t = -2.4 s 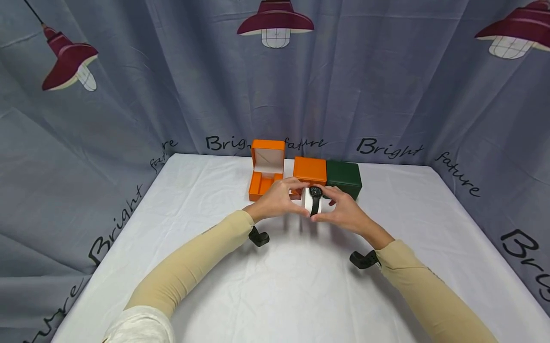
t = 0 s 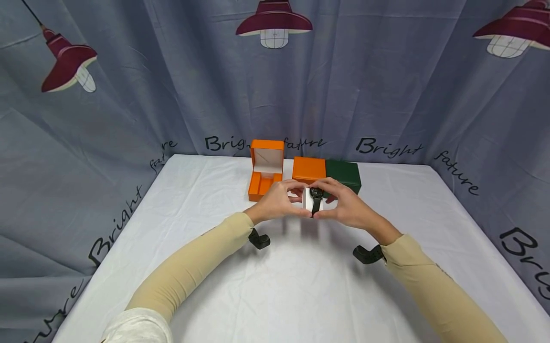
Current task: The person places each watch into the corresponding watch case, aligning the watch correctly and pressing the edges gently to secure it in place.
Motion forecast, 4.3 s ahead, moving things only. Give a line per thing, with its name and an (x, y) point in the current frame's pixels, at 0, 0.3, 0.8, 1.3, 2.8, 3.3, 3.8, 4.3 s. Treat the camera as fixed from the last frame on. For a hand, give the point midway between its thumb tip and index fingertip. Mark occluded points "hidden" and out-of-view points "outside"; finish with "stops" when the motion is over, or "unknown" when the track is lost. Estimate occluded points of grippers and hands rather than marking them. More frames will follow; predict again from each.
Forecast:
black watch on white cushion: (315, 200) (314, 200) (314, 198) (313, 198) (312, 196) (312, 197) (310, 197) (303, 196)
left hand: (318, 202) (317, 202) (318, 199) (317, 199) (315, 195) (314, 196) (312, 196) (307, 195)
right hand: (316, 202) (316, 202) (321, 193) (320, 199) (313, 192) (313, 195) (312, 198) (305, 196)

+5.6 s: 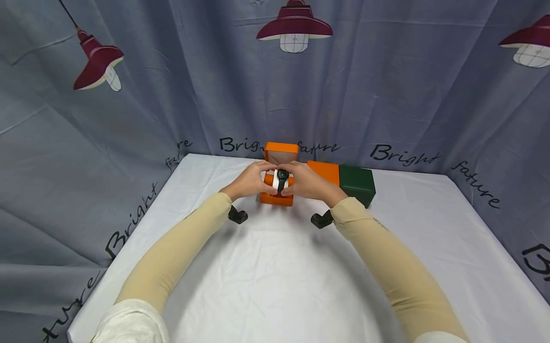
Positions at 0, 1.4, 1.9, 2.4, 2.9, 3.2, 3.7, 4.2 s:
left hand: (286, 179) (284, 183) (283, 185) (282, 185) (282, 181) (275, 164) (271, 142) (277, 145)
right hand: (284, 181) (283, 186) (284, 184) (285, 184) (285, 181) (287, 173) (301, 145) (299, 147)

